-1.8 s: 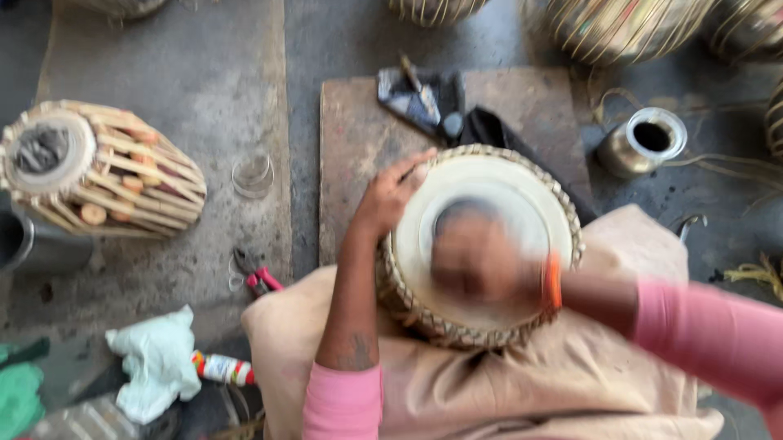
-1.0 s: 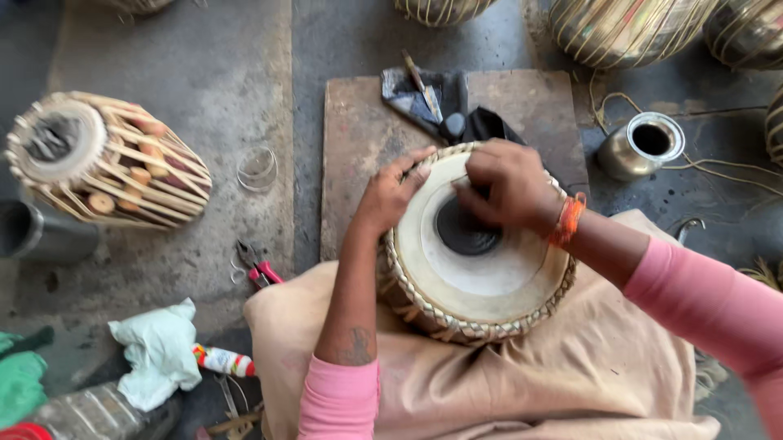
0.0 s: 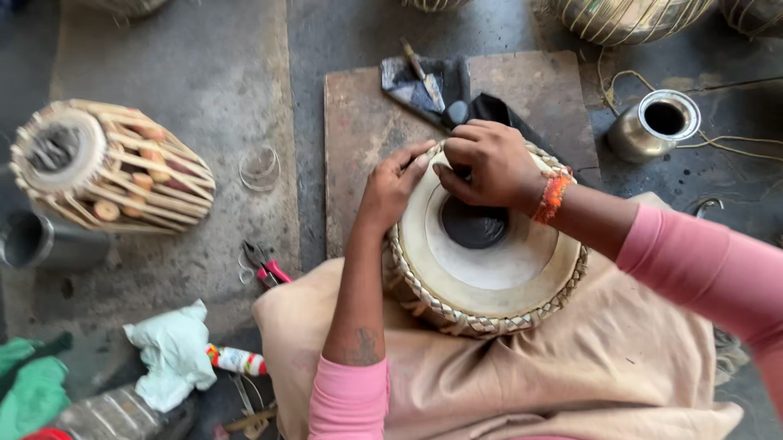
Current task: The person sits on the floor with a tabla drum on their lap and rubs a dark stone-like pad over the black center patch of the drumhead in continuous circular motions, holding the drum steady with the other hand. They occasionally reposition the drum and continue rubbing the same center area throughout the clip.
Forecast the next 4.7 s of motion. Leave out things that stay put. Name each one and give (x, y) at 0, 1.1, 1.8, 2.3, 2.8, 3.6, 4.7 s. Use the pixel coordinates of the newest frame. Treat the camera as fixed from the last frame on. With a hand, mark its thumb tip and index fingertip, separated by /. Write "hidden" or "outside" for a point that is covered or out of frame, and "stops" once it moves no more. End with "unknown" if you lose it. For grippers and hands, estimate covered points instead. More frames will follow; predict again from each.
tabla drum with cream head, black center and braided rim: (487, 240) (489, 235) (470, 242) (477, 238) (475, 237) (480, 236) (485, 234)
left hand: (425, 160)/(430, 146) (405, 150)/(423, 149) (418, 163)/(420, 146) (423, 156)/(428, 141) (421, 158)/(428, 141) (423, 157)/(429, 141) (406, 150)/(419, 145)
right hand: (452, 208)/(458, 196) (419, 219)/(417, 206) (436, 209)/(451, 201) (440, 229)/(453, 220) (452, 206)/(468, 198) (466, 199)/(484, 187) (417, 224)/(414, 214)

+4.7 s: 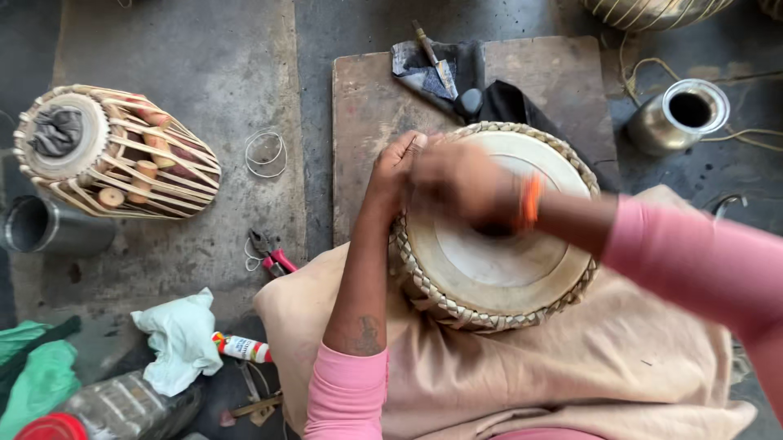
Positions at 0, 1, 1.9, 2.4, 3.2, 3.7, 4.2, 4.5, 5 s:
tabla drum with cream head, black center and braided rim: (495, 229) (494, 227) (493, 233) (489, 235) (491, 233) (493, 231) (487, 236) (488, 236) (476, 238)
left hand: (416, 140)/(430, 135) (421, 138)/(432, 142) (426, 150)/(429, 145) (428, 153)/(426, 147) (430, 150)/(430, 142) (427, 150)/(426, 144) (417, 148)/(424, 148) (418, 147)/(423, 148) (422, 172)/(414, 148)
right hand: (427, 217)/(424, 207) (427, 201)/(444, 193) (448, 234)/(466, 224) (461, 198)/(479, 192) (475, 221)/(493, 213) (468, 209)/(481, 198) (436, 234)/(433, 222) (426, 223)/(432, 216) (432, 207)/(442, 189)

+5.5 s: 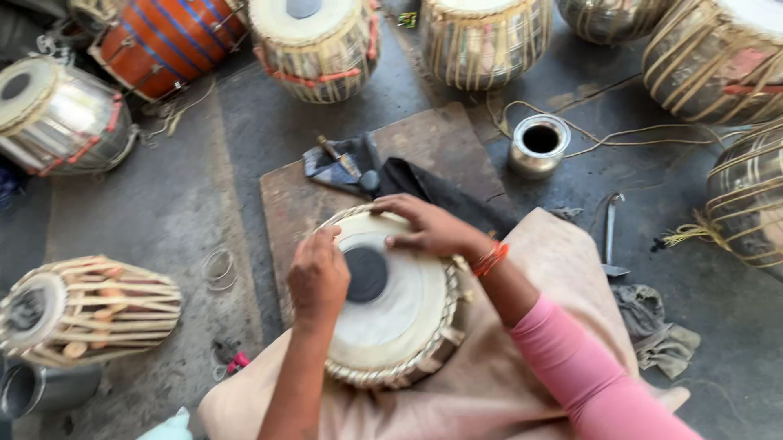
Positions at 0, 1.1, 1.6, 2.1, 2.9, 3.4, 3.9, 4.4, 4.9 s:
left hand: (354, 254)/(358, 246) (368, 246)/(355, 243) (373, 241)/(360, 244) (380, 236)/(364, 231) (393, 230)/(386, 234) (380, 219)/(374, 223) (403, 230)/(392, 231) (399, 215)/(393, 219) (406, 220)/(398, 223)
right hand: (378, 250)/(365, 215) (397, 228)/(378, 216) (402, 219)/(385, 208) (407, 213)/(390, 203) (407, 213)/(390, 197) stops

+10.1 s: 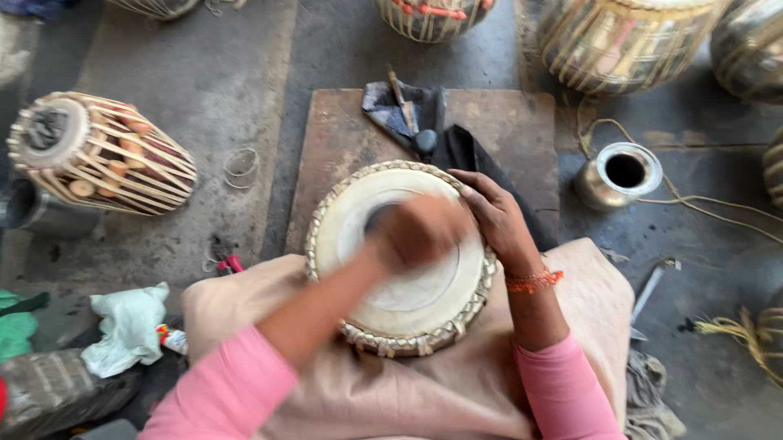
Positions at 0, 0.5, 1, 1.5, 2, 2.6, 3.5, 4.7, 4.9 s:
tabla drum with cream head, black center and braided rim: (400, 259) (400, 262) (414, 266) (422, 266) (412, 267) (405, 269) (410, 265) (413, 264) (417, 260)
left hand: (444, 192)/(437, 190) (440, 186)/(431, 154) (384, 183)/(402, 170) (382, 187)/(395, 173) (381, 191)/(386, 169) (376, 192)/(382, 170) (375, 189)/(380, 167) stops
right hand: (463, 192)/(448, 177) (437, 221)/(448, 183) (392, 235)/(407, 233) (394, 214)/(407, 207) (379, 275)/(388, 265) (375, 275)/(384, 268) (381, 259)/(393, 250) (387, 223)/(399, 214) (386, 253)/(398, 244)

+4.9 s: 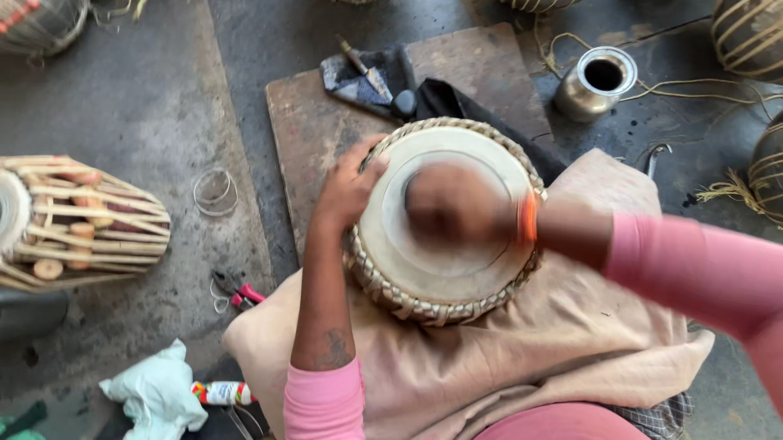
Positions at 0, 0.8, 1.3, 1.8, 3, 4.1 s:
left hand: (382, 160)/(378, 140) (374, 155)/(383, 141) (370, 154)/(385, 145) (366, 156)/(379, 147) stops
right hand: (419, 224)/(428, 211) (393, 213)/(390, 202) (393, 193)/(389, 185) (391, 216)/(384, 206) (383, 196)/(389, 187) (381, 222)/(385, 209)

